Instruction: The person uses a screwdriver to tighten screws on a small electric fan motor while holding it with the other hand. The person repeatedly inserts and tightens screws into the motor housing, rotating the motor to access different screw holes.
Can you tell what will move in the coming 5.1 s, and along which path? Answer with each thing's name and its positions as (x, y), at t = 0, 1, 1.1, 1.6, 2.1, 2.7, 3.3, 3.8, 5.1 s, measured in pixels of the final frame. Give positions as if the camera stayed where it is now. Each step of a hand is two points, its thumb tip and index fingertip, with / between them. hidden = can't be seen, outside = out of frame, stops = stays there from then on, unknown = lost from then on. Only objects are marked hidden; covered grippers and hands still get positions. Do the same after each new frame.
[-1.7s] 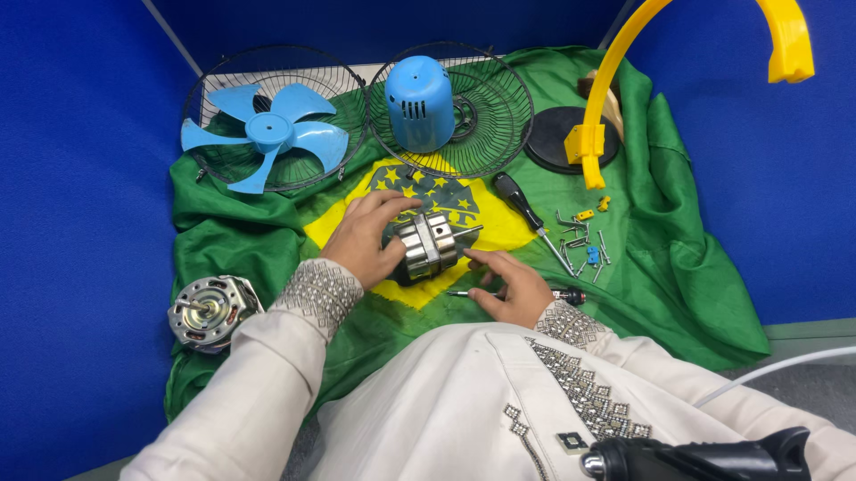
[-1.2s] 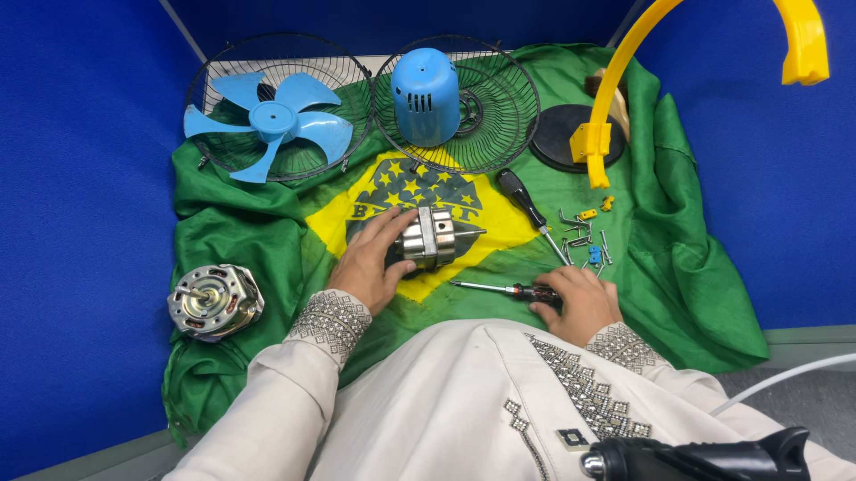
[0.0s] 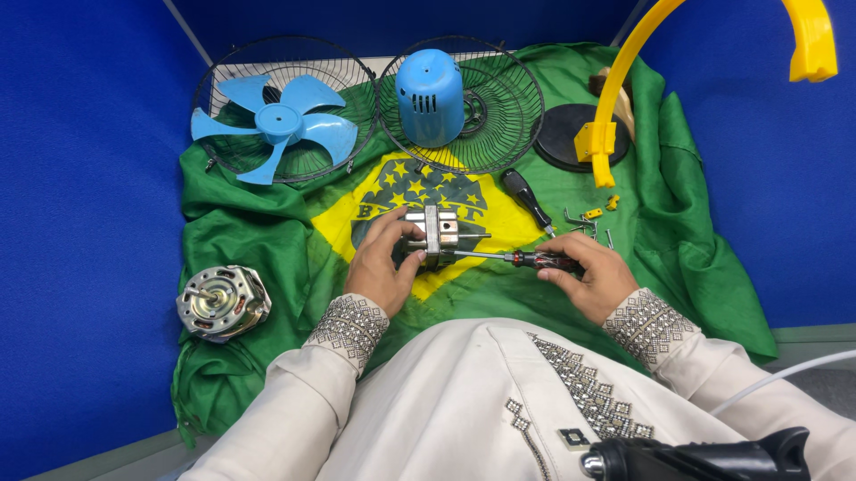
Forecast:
left hand: (419, 256)/(416, 236) (420, 256)/(417, 236) (420, 257)/(417, 236) (421, 256)/(417, 236) (422, 256)/(419, 237) (419, 256)/(418, 237) (420, 255)/(424, 219) (420, 255)/(423, 218) (421, 258)/(427, 204)
right hand: (542, 278)/(544, 250) (542, 276)/(543, 248) (542, 276)/(544, 247) (543, 274)/(548, 239) (549, 247)/(552, 232) (552, 240)/(552, 246) (551, 240)/(552, 242) (542, 271)/(548, 253) (535, 274)/(542, 251)

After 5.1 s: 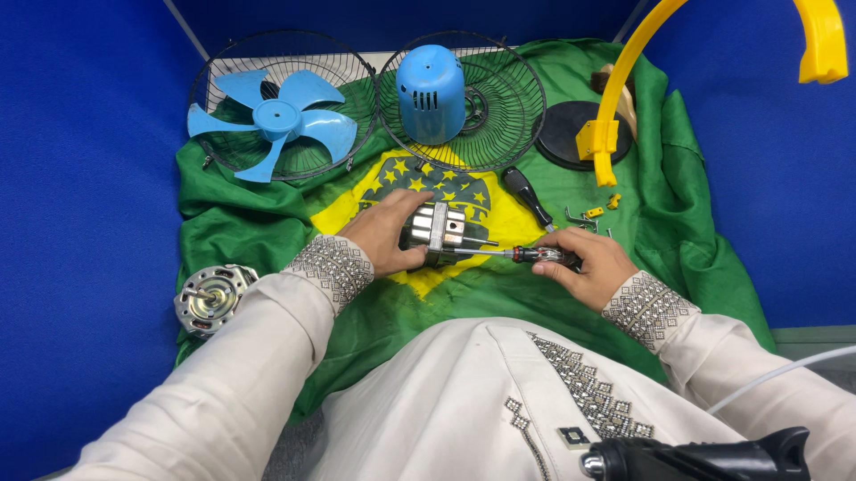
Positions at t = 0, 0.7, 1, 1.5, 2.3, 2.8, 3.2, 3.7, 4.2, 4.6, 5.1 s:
screwdriver with red and black handle: (514, 254) (511, 261) (511, 265) (512, 264) (504, 280) (501, 284) (496, 294) (495, 285) (495, 285) (489, 294) (538, 294)
left hand: (423, 254)/(429, 201) (421, 256)/(432, 201) (435, 278)/(451, 194) (439, 274)/(449, 194) (456, 275)/(440, 190) (449, 274)/(445, 192) (448, 276)/(446, 193) (451, 272)/(444, 191) stops
right hand: (537, 272)/(543, 248) (534, 270)/(534, 268) (534, 274)/(537, 268) (532, 273)/(536, 270) (527, 304)/(527, 284) (521, 306)/(518, 292) (516, 303)/(509, 304) (514, 303)/(512, 298) (512, 309)/(517, 288) (509, 299)/(497, 315) (546, 320)/(544, 308)

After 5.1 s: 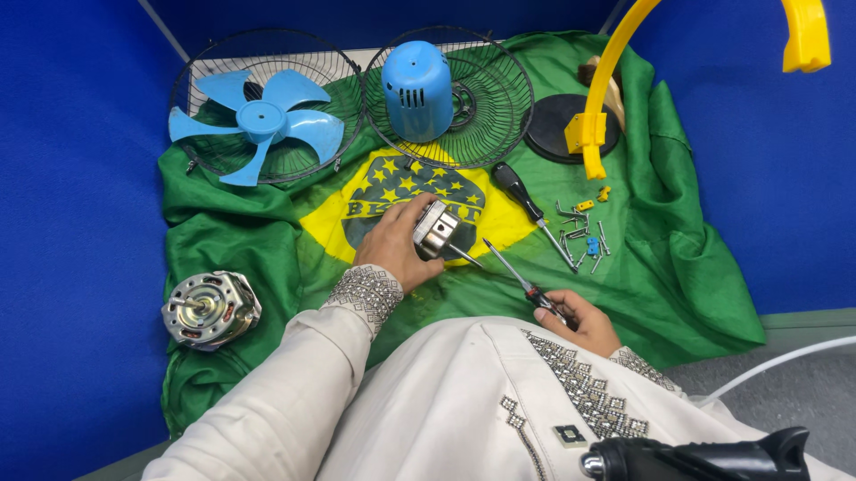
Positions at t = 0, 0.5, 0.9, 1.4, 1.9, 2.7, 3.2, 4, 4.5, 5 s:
silver fan motor with long shaft: (433, 228) (429, 254) (427, 252) (424, 245) (409, 241) stops
screwdriver with red and black handle: (530, 289) (506, 258) (475, 240) stops
left hand: (438, 267)/(430, 192) (427, 292)/(431, 220) (434, 299)/(426, 212) (423, 290)/(411, 209) (407, 261)/(370, 202) (467, 281)/(463, 267) (460, 280)/(455, 266) stops
right hand: (538, 314)/(536, 302) (516, 290)/(524, 260) (578, 255)/(581, 243) (580, 266)/(584, 261) (584, 261)/(590, 253) (487, 263)/(481, 250) (480, 275)/(476, 269) (477, 275)/(472, 279) stops

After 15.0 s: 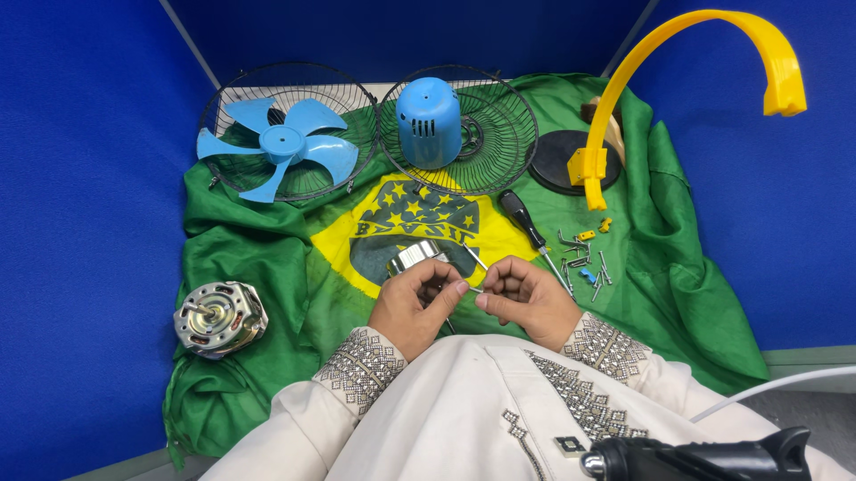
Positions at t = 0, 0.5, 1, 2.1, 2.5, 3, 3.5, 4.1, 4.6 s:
long thin silver screw: (475, 290) (477, 290) (477, 288) (471, 284) (470, 285) (468, 288) (485, 284) (454, 269) (447, 272)
left hand: (463, 289)/(459, 284) (464, 290)/(461, 284) (463, 290)/(460, 286) (461, 285)/(458, 283) (458, 282)/(455, 281) (457, 285)/(456, 283) (414, 263)/(421, 258) (413, 251)/(406, 247) (421, 256)/(410, 254)
right hand: (484, 298)/(483, 288) (483, 301)/(482, 295) (485, 296)/(483, 292) (487, 288)/(481, 286) (481, 295)/(480, 292) (480, 299)/(478, 294) (494, 297)/(492, 288) (463, 278)/(464, 279) (453, 273)/(457, 276)

